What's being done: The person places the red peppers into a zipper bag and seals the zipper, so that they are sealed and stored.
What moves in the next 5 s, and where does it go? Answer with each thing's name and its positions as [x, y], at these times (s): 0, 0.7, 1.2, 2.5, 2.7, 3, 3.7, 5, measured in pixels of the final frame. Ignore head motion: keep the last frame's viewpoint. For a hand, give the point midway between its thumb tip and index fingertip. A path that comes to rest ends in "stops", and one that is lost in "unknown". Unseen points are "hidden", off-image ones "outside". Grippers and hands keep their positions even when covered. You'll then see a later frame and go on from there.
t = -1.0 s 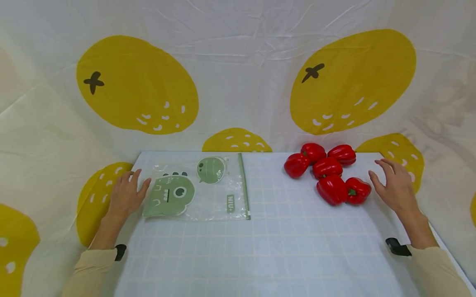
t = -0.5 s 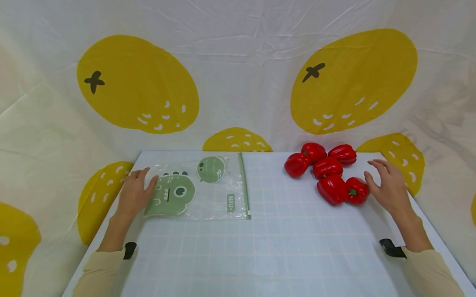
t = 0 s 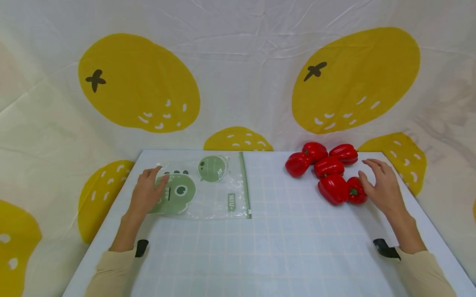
left hand: [160, 173] [181, 173] [197, 172] [230, 180] [235, 182] [241, 186] [248, 194] [242, 198]
right hand: [364, 169] [347, 168] [329, 169] [288, 175] [285, 176] [279, 176] [268, 179] [254, 184]

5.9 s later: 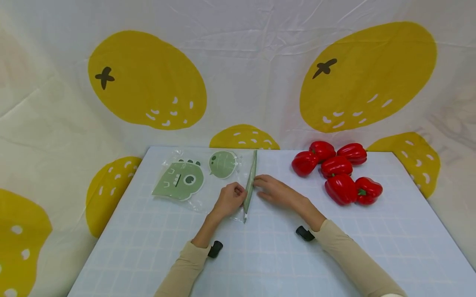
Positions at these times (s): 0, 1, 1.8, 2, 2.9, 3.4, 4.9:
left hand: [245, 194] [233, 190] [229, 191] [226, 187] [205, 181] [218, 182] [226, 184]
right hand: [255, 192] [251, 201] [244, 208] [244, 208] [247, 206] [248, 206] [294, 160]

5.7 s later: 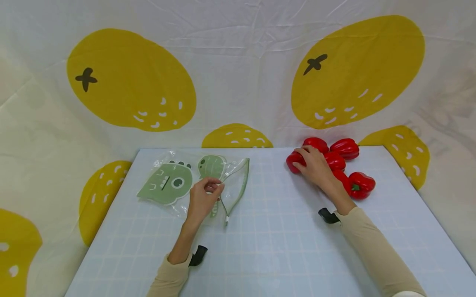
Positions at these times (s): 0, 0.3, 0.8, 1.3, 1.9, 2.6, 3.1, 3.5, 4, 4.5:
red bell pepper: [297, 162] [299, 162] [302, 165] [302, 165] [296, 161] [283, 164] [270, 169] [260, 173] [249, 178] [244, 181]
right hand: [296, 160] [300, 160] [304, 164] [306, 163] [302, 159] [290, 162] [277, 167] [267, 171] [254, 176] [249, 179]

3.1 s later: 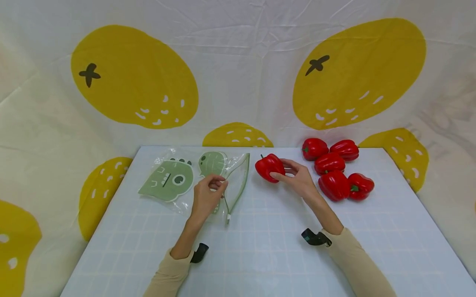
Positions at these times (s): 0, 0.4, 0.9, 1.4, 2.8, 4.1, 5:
red bell pepper: [270, 168] [260, 172] [249, 177] [244, 179] [237, 178] [228, 176] [221, 170]
left hand: [225, 183] [225, 183] [227, 182] [225, 179] [228, 188] [226, 194] [226, 192]
right hand: [277, 166] [267, 170] [254, 175] [249, 178] [242, 180] [236, 179] [231, 177]

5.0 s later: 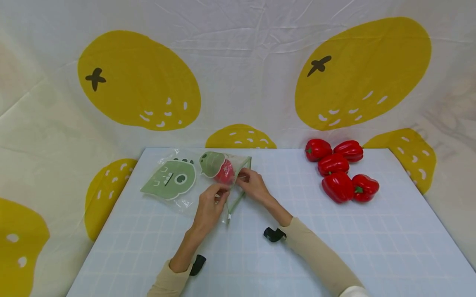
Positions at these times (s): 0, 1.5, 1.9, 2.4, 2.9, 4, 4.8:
red bell pepper: [338, 187] [338, 187] [338, 187] [338, 187] [338, 187] [336, 187] [326, 185]
right hand: [234, 179] [278, 171] [292, 170] [309, 170] [324, 176] [333, 183] [327, 179]

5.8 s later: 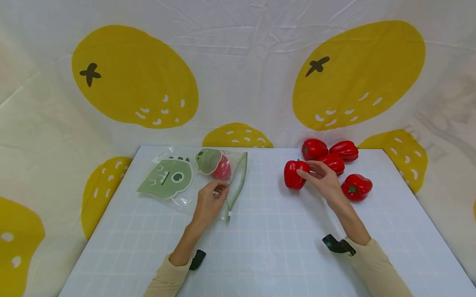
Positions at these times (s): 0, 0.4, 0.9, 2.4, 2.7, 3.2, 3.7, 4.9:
red bell pepper: [221, 167] [221, 167] [221, 167] [221, 167] [221, 167] [215, 167] [210, 167] [202, 164]
red bell pepper: [297, 175] [286, 172] [270, 171] [242, 174] [241, 174] [235, 174] [229, 173] [221, 170]
right hand: [305, 167] [294, 164] [278, 165] [246, 168] [246, 168] [241, 168] [237, 169] [238, 169]

